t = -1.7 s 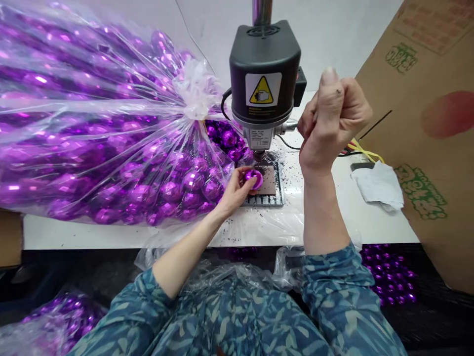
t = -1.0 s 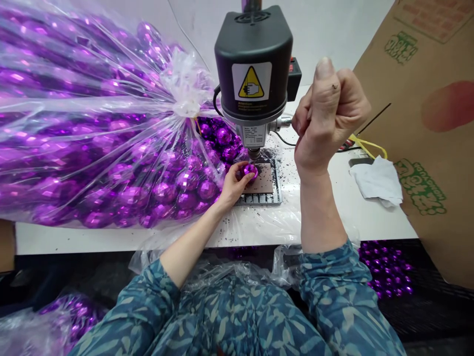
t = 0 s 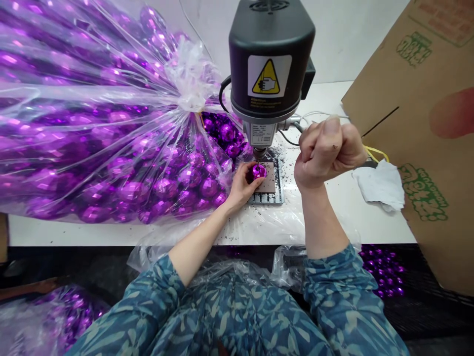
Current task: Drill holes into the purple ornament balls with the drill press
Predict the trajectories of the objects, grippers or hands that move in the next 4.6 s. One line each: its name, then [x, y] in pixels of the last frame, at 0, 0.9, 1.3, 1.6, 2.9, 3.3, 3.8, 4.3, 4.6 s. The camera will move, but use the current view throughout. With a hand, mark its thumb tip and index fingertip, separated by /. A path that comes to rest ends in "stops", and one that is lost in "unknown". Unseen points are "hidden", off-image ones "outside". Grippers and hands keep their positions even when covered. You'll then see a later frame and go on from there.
drill press feed lever: [301, 129] [306, 126] [304, 123] [305, 121] [311, 123] [308, 124] [301, 129] [300, 135] [300, 134]
purple ornament ball: [258, 172] [254, 185] hidden hidden hidden hidden hidden hidden hidden
left hand: [264, 178]/[257, 163] [263, 193]/[255, 179] [256, 270]/[262, 259] [235, 163]/[243, 155] [258, 177]/[250, 163] [264, 178]/[256, 164] stops
right hand: [329, 124]/[320, 156] [377, 54]/[336, 112] [373, 54]/[334, 111] [358, 55]/[334, 111] [392, 67]/[336, 119] [365, 71]/[333, 125] [331, 118]/[321, 154] [316, 141]/[314, 165] [318, 127]/[316, 160]

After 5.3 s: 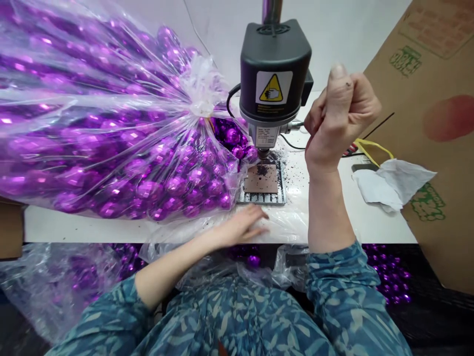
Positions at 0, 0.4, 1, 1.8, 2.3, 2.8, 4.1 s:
drill press feed lever: [306, 125] [306, 124] [306, 124] [308, 126] [307, 125] [306, 125] [301, 139]
purple ornament ball: hidden hidden [254, 180] [253, 173] [257, 172] [260, 172] [261, 175]
left hand: [265, 229]/[269, 222] [242, 159]/[247, 153] [250, 169]/[254, 167] [256, 171]/[251, 164] [262, 175]/[255, 164] [266, 179]/[260, 164] [268, 179]/[261, 166]
right hand: [348, 66]/[330, 115] [352, 67]/[331, 117] [354, 71]/[328, 118] [347, 75]/[332, 120] [344, 73]/[331, 121] [369, 79]/[333, 120] [315, 136]/[317, 164]

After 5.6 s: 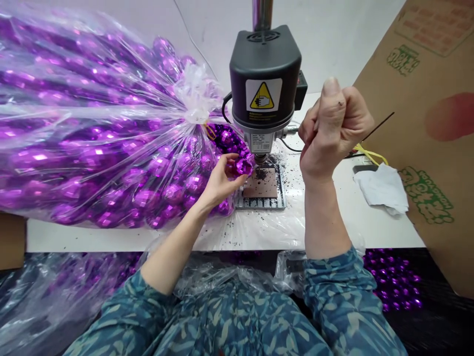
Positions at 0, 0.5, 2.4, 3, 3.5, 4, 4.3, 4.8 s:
purple ornament ball: [244, 166] [251, 175] [260, 178] [239, 271] hidden hidden hidden hidden
purple ornament ball: hidden hidden hidden [246, 160] [247, 157] [244, 165] [241, 174] [250, 178]
left hand: [246, 174]/[240, 156] [254, 173]/[247, 167] [265, 184]/[256, 172] [260, 262]/[260, 251] [253, 162]/[254, 153] unknown
right hand: [338, 76]/[325, 128] [340, 82]/[323, 129] [317, 119]/[313, 156] [332, 72]/[324, 122] [332, 78]/[322, 126] [339, 81]/[322, 128] [340, 80]/[325, 127] [343, 88]/[322, 129]

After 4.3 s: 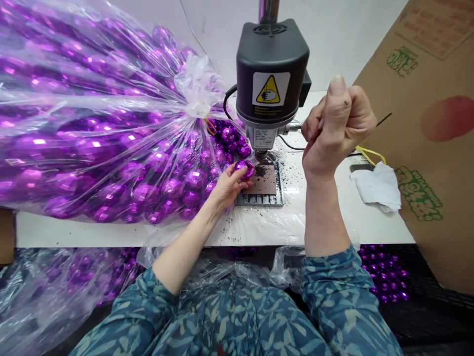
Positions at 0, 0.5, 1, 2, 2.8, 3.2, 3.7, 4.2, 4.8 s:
purple ornament ball: [245, 169] [253, 173] [258, 172] [260, 173] [259, 177] hidden hidden hidden hidden
purple ornament ball: hidden [245, 151] [245, 151] [245, 151] [245, 151] [245, 151] [243, 147] [241, 150] [250, 174]
left hand: [247, 163]/[246, 163] [255, 170]/[249, 164] [260, 174]/[254, 164] [266, 180]/[258, 167] [265, 184]/[258, 172] [257, 271]/[261, 256] [244, 153]/[250, 147] [242, 147]/[242, 142] [254, 175]/[245, 167]
right hand: [351, 76]/[330, 124] [354, 84]/[327, 126] [357, 86]/[329, 127] [330, 115]/[320, 153] [358, 31]/[336, 103] [368, 38]/[333, 103] [364, 41]/[333, 106] [369, 40]/[333, 106] [364, 43]/[331, 110]

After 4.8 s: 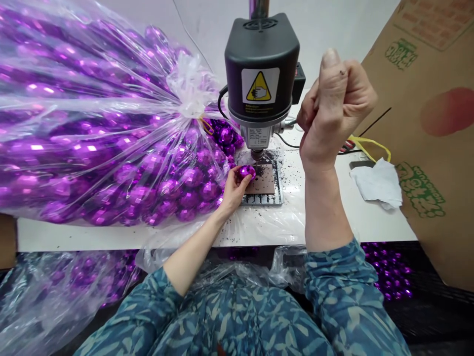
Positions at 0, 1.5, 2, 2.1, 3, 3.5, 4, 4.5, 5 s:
drill press feed lever: [298, 122] [297, 123] [295, 126] [294, 127] [292, 135] [297, 119] stops
purple ornament ball: [247, 174] [256, 172] [256, 175] [257, 175] [257, 175] [257, 203] hidden hidden hidden
purple ornament ball: hidden hidden hidden hidden hidden hidden hidden [233, 156] [248, 176]
left hand: [251, 174]/[242, 167] [258, 177]/[253, 163] [259, 183]/[254, 167] [259, 183]/[253, 167] [259, 183]/[253, 167] [262, 215]/[257, 199] [237, 175]/[249, 170] [237, 166]/[241, 156] [247, 173]/[244, 165]
right hand: [351, 34]/[324, 107] [355, 33]/[326, 111] [342, 60]/[322, 124] [332, 74]/[321, 133] [305, 144]/[308, 168] [350, 19]/[328, 99] [343, 49]/[325, 106] [346, 54]/[324, 110] [347, 58]/[324, 113]

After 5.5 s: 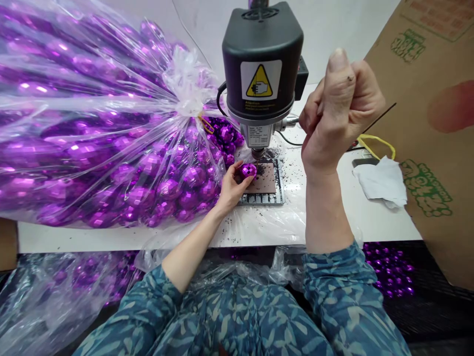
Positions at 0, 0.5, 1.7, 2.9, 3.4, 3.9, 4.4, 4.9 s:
purple ornament ball: [248, 171] [255, 171] [258, 173] hidden hidden hidden hidden hidden
left hand: [254, 176]/[244, 161] [257, 181]/[252, 164] [264, 180]/[255, 166] [255, 280]/[256, 268] [247, 150]/[248, 144] unknown
right hand: [376, 52]/[331, 111] [365, 56]/[329, 112] [323, 120]/[318, 154] [359, 52]/[327, 112] [353, 44]/[327, 111] [346, 52]/[326, 116] [347, 54]/[328, 112] [346, 58]/[328, 115]

